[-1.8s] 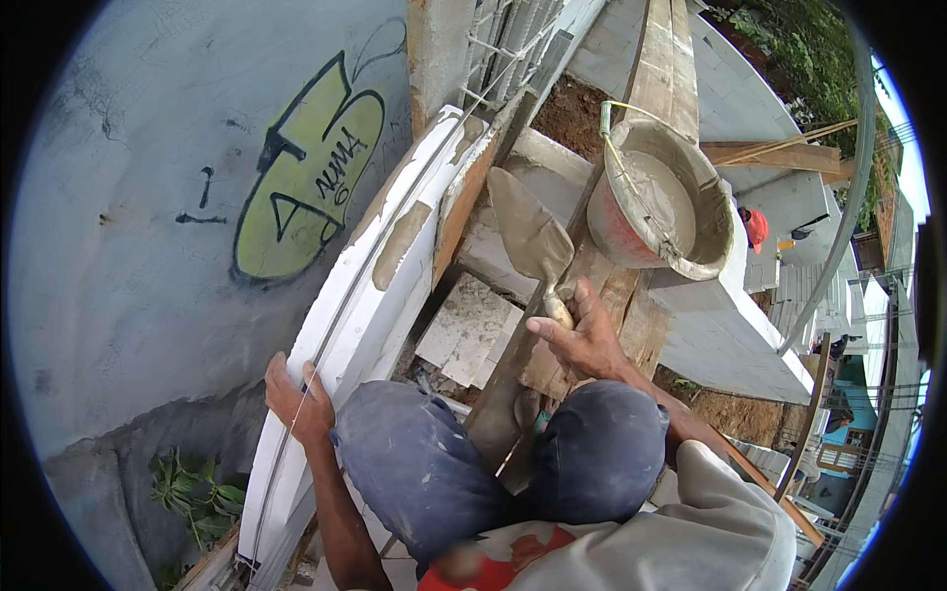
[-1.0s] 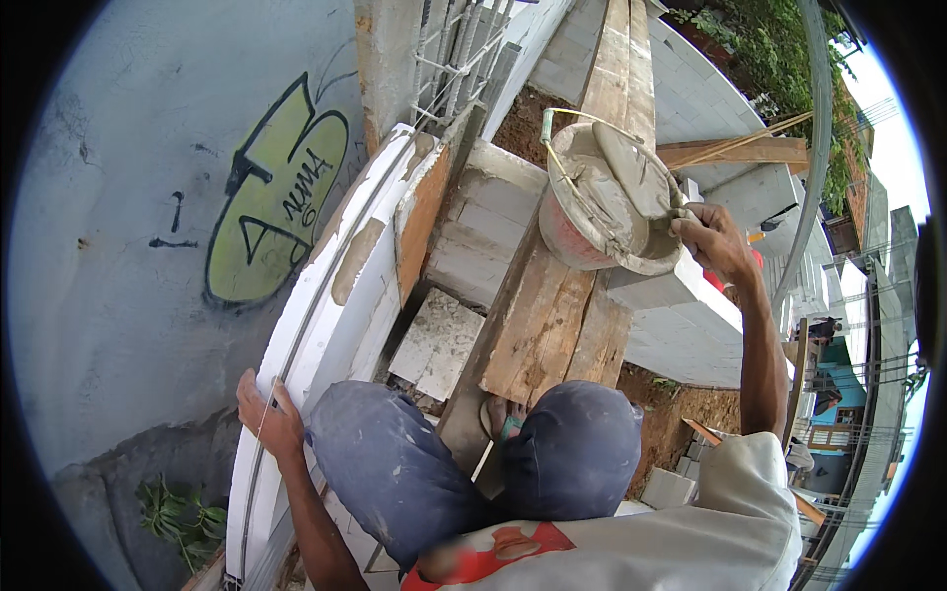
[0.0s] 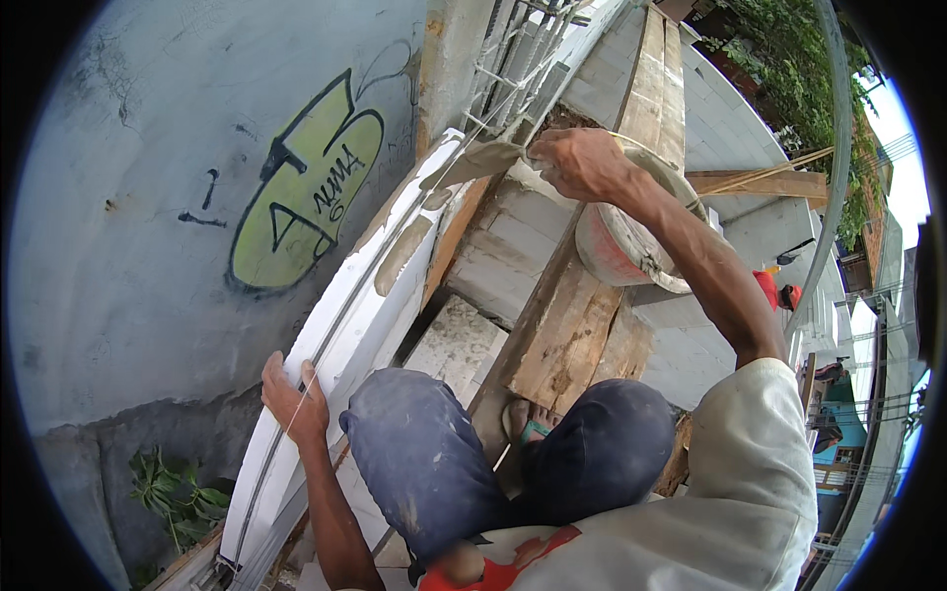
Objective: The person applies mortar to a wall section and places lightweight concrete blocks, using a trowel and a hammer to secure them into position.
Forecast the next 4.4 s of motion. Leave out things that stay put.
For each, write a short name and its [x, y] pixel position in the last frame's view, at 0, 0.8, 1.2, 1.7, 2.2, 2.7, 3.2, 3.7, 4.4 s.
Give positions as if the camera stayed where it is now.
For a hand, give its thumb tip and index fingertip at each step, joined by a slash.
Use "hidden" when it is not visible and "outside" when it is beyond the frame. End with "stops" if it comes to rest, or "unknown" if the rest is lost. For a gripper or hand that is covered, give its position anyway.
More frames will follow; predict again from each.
steel trowel with wooden handle: [500, 157] [672, 225] [645, 196] [490, 142] [474, 149] [616, 183] [661, 232] [559, 226] [425, 264]
left hand: [303, 366]/[278, 353] [309, 349]/[286, 336] [305, 358]/[280, 344] [304, 364]/[277, 351] [303, 365]/[276, 353] [299, 362]/[275, 349] [305, 358]/[282, 345] [305, 367]/[278, 353] [298, 368]/[271, 353]
right hand: [561, 171]/[549, 156] [701, 242]/[708, 251] [683, 227]/[677, 238] [498, 163]/[502, 174] [513, 192]/[516, 187] [645, 238]/[648, 230] [690, 245]/[695, 255] [617, 256]/[624, 272] [482, 294]/[453, 267]

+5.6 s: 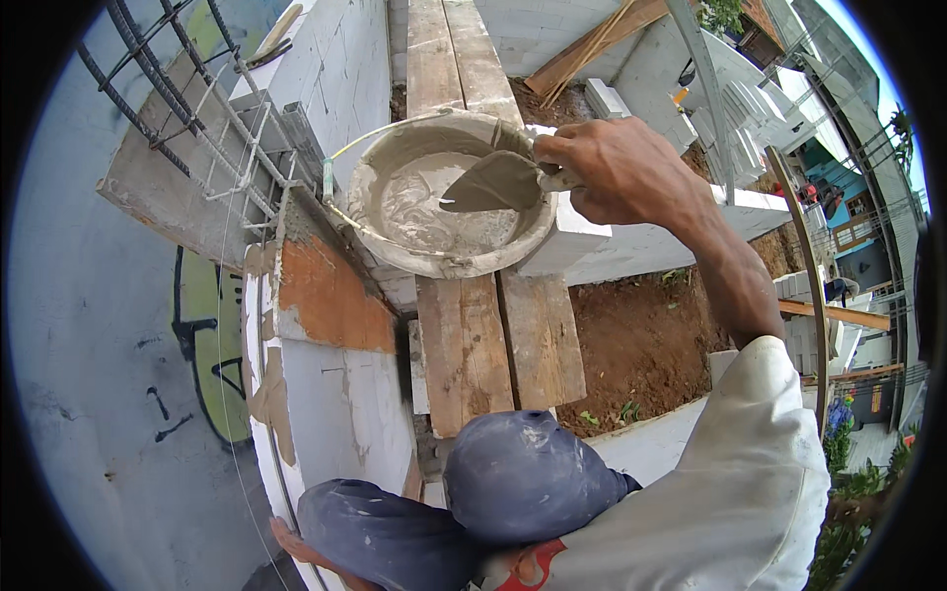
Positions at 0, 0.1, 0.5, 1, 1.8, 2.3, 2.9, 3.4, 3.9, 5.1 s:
steel trowel with wooden handle: [513, 182] [495, 197] [499, 231] stops
white lightweight concrete block with chipped corner: [571, 236] [571, 236] [571, 236] [571, 201] [698, 273] [413, 433] [295, 346] [210, 379] [117, 438] [227, 296]
left hand: [310, 521]/[278, 524] [319, 524]/[286, 525] [305, 534]/[293, 513] [278, 564]/[273, 519] [478, 437]/[465, 342] [232, 447]/[330, 371] [209, 499]/[231, 426] [189, 546]/[166, 459] unknown
right hand: [587, 179]/[551, 158] [559, 185]/[529, 166] [558, 138]/[585, 114] [557, 163]/[601, 138] [790, 314]/[789, 224] outside [370, 407]/[132, 388] [419, 433]/[378, 361] [455, 459]/[436, 432] [486, 442]/[472, 421]

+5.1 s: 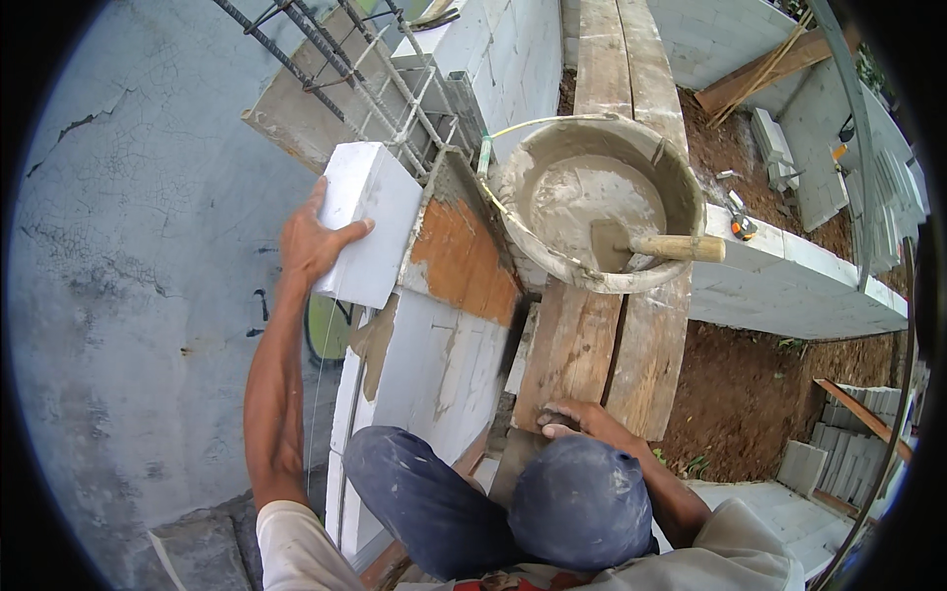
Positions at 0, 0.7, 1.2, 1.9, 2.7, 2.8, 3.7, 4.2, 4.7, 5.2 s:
claw hammer with wooden handle: [435, 10] [435, 10] [435, 10] [435, 10] [435, 10] [435, 10] [469, 5] outside [367, 363] [445, 299]
left hand: [365, 228]/[317, 185] [371, 229]/[323, 186] [375, 238]/[325, 191] [297, 285]/[265, 245] [361, 487]/[379, 473] [371, 510]/[394, 501] [395, 546]/[424, 533] [320, 491]/[296, 437] [436, 411]/[363, 341] [425, 375]/[389, 309]
right hand: [548, 432]/[545, 410] [552, 427]/[545, 407] [547, 435]/[545, 415] [552, 532]/[500, 509] [509, 82]/[519, 88] [467, 38]/[465, 37] [436, 30]/[444, 23] outside [365, 415]/[350, 383] [511, 358]/[526, 302]

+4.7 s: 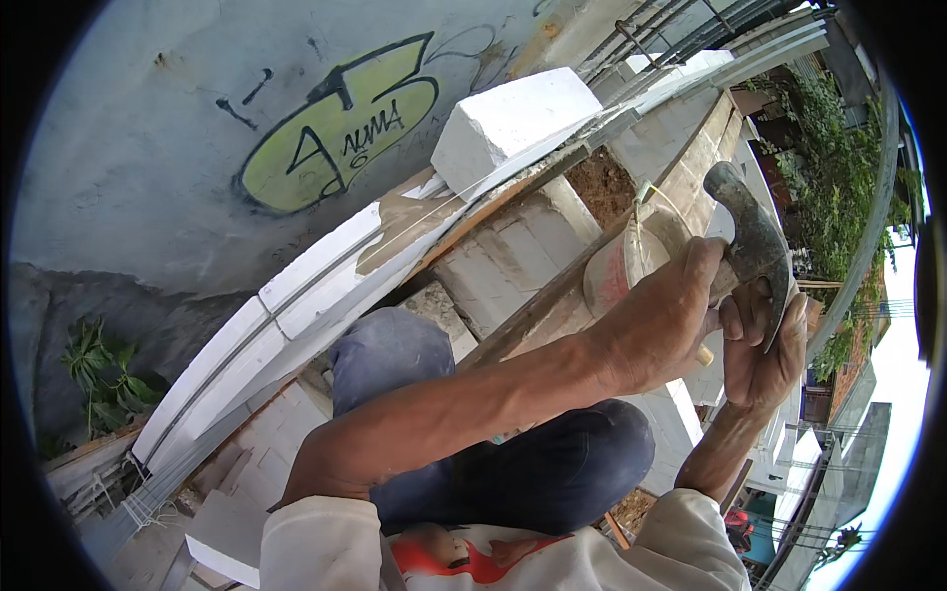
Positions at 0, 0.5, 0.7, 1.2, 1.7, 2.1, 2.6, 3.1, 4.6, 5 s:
claw hammer with wooden handle: [735, 266] [710, 261] [710, 244] [650, 107] [620, 107] [616, 107] [607, 130] [601, 130] [588, 272] [565, 367]
left hand: [721, 323]/[721, 247] [691, 294]/[683, 231] [617, 170]/[606, 128] [539, 149]/[540, 88] [516, 131]/[541, 84] [517, 143]/[538, 87] [527, 141]/[537, 90] [492, 128]/[476, 97] [496, 119]/[487, 86] [499, 108]/[505, 60]
right hand: [807, 305]/[772, 279] [633, 320]/[664, 291] [674, 268]/[669, 258] [643, 150]/[661, 123] [627, 139]/[640, 107] [616, 149]/[627, 118] [615, 170]/[625, 128] [610, 169]/[630, 128] [584, 322]/[603, 277] [569, 408]/[578, 380]

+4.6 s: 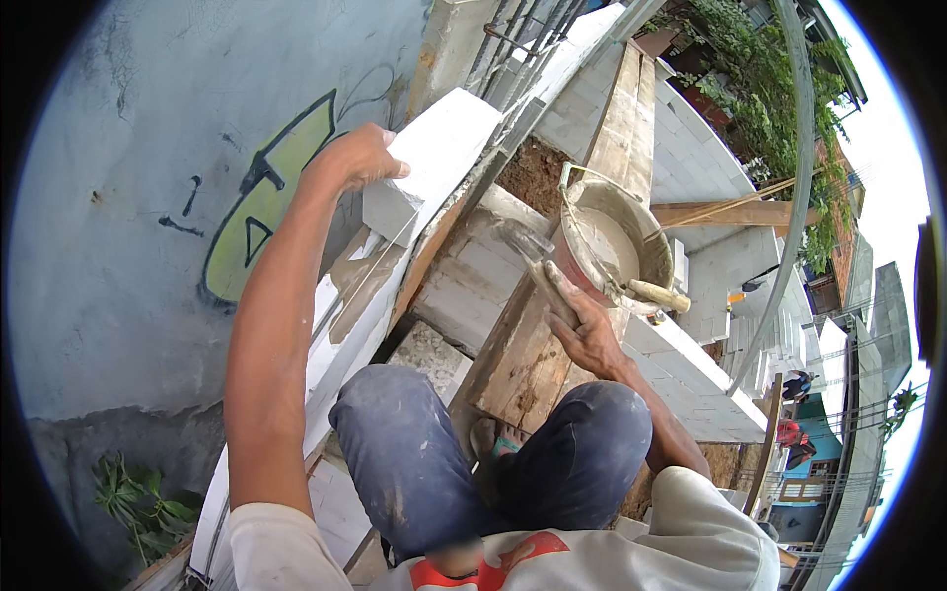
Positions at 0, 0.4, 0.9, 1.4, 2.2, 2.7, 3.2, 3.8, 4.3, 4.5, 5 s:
steel trowel with wooden handle: [636, 288] [636, 288] [636, 288] [636, 288] [636, 288] [636, 288] [640, 250] [658, 294] [287, 432] [297, 409] [346, 338]
claw hammer with wooden handle: [543, 276] [562, 365] [582, 388] stops
left hand: [407, 172]/[391, 141] [405, 162]/[395, 113] [528, 446]/[499, 389] outside outside outside outside outside outside outside outside
right hand: [554, 324]/[555, 278] [577, 401]/[577, 373] [634, 240]/[644, 240] outside outside [631, 159]/[630, 157] [659, 262]/[659, 259] [690, 340]/[690, 353] [346, 458]/[336, 435] [364, 421]/[342, 391] [365, 388]/[377, 377]

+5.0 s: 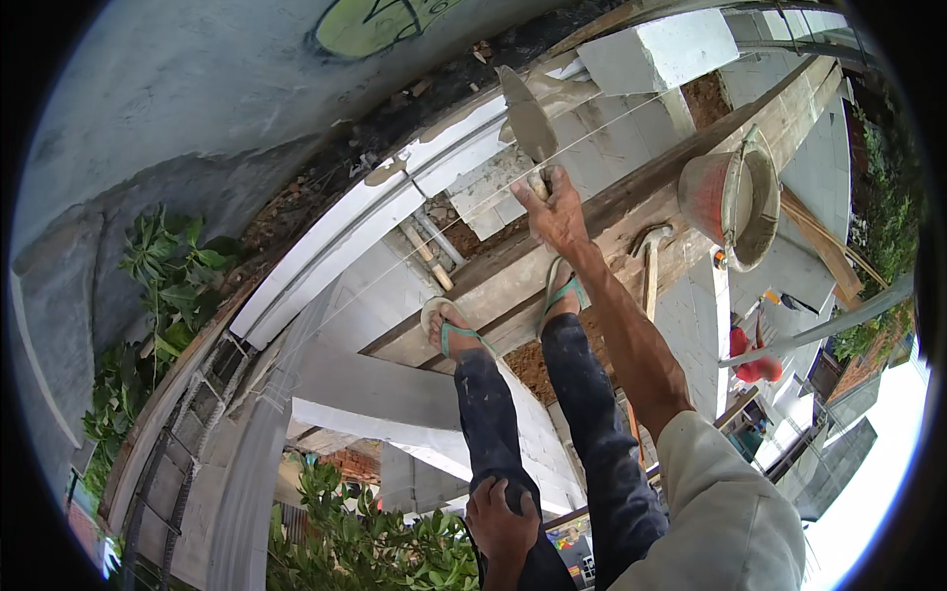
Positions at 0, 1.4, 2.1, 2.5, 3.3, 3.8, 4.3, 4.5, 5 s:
steel trowel with wooden handle: [533, 133] [751, 212] [429, 194] [361, 276] [367, 270] [323, 304] [422, 236] [623, 254] [764, 200]
left hand: [524, 496]/[502, 484] [549, 476]/[525, 461] [536, 487]/[516, 474] [521, 496]/[500, 482] [521, 493]/[501, 479] [525, 497]/[505, 484] [529, 494]/[512, 481] [529, 486]/[511, 474] [553, 467]/[535, 451]
right hand: [527, 182]/[537, 176] [746, 245]/[744, 258] [453, 250]/[455, 240] [411, 301]/[396, 268] [404, 293]/[399, 268] [339, 338]/[353, 340] [441, 281]/[441, 283] [624, 310]/[625, 314] [764, 222]/[767, 224]

